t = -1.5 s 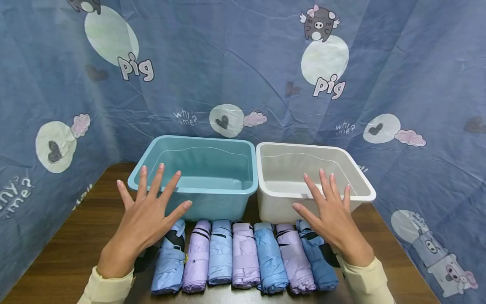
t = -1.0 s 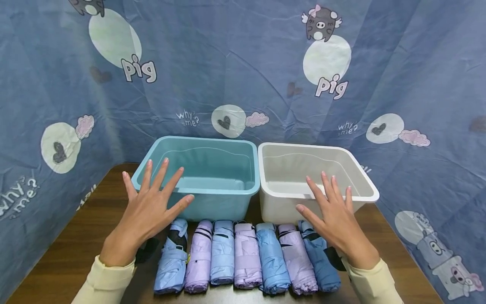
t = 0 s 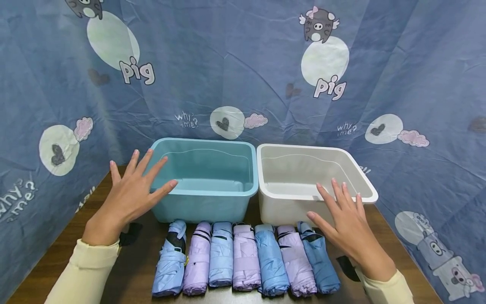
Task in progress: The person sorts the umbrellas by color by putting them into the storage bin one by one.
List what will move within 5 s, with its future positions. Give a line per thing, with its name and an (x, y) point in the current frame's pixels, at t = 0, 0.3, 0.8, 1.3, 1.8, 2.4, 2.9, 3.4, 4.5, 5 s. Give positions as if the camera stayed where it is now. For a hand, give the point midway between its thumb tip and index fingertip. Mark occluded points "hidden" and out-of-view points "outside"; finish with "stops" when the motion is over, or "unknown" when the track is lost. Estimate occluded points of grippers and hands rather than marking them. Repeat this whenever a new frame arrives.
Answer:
left hand: (164, 170) (159, 169) (151, 167) (150, 170) (151, 172) (150, 174) (151, 173) (152, 174) (152, 175) (147, 169)
right hand: (305, 200) (309, 203) (313, 212) (314, 220) (316, 225) (310, 229) (304, 237) (302, 242) (304, 246) (308, 242)

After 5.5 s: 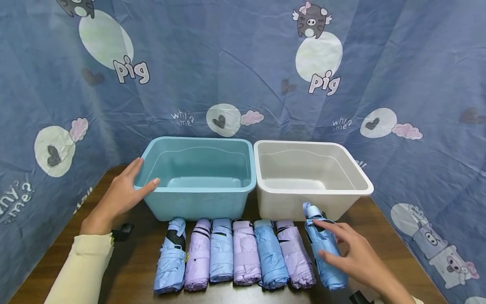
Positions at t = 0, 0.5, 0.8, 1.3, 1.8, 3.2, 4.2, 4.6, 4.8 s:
blue folded umbrella: (325, 249) (324, 241) (320, 230) (307, 209) (286, 189) (234, 154) (197, 149) (184, 151) (180, 153)
right hand: (307, 234) (307, 227) (304, 216) (292, 197) (272, 177) (222, 142) (186, 137) (174, 139) (170, 141)

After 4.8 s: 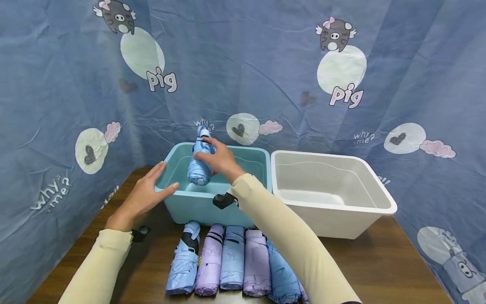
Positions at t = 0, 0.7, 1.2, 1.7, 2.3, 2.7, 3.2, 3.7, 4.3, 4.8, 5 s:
blue folded umbrella: (201, 157) (196, 169) (197, 175) (195, 187) (200, 185) stops
right hand: (192, 146) (188, 157) (188, 167) (188, 171) (202, 160) (225, 161) (257, 173) (276, 194) (291, 223) (303, 233) (303, 238)

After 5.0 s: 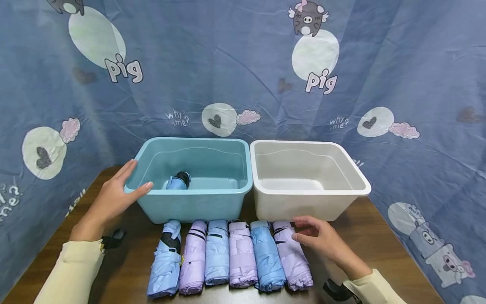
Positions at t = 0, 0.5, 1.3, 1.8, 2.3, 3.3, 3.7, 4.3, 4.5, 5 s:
lavender folded umbrella: (292, 255) (292, 255) (292, 256) (292, 257) (293, 258) (298, 256) (299, 258) (303, 254) stops
right hand: (285, 227) (284, 233) (279, 238) (280, 238) (279, 241) (286, 240) (288, 241) (293, 238) stops

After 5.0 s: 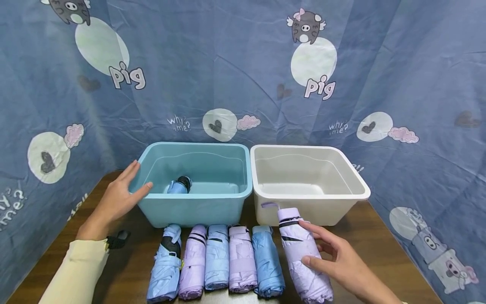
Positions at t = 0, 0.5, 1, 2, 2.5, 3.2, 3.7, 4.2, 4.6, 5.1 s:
lavender folded umbrella: (303, 255) (302, 244) (303, 220) (295, 182) (288, 166) (274, 165) (271, 168) (270, 175) (269, 178) (270, 186)
right hand: (293, 239) (295, 229) (297, 206) (289, 168) (282, 154) (269, 153) (264, 159) (262, 167) (260, 173) (259, 173)

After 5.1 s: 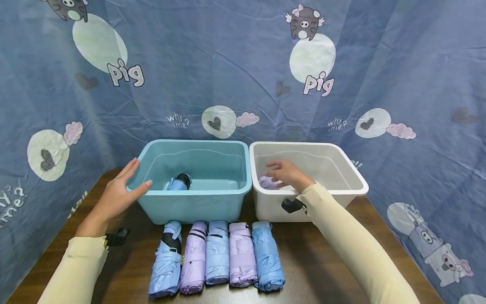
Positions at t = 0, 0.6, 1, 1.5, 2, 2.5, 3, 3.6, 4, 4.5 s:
right hand: (258, 170) (265, 161) (269, 161) (271, 172) (274, 193) (269, 211) (266, 223) (266, 231) (262, 234) (258, 237)

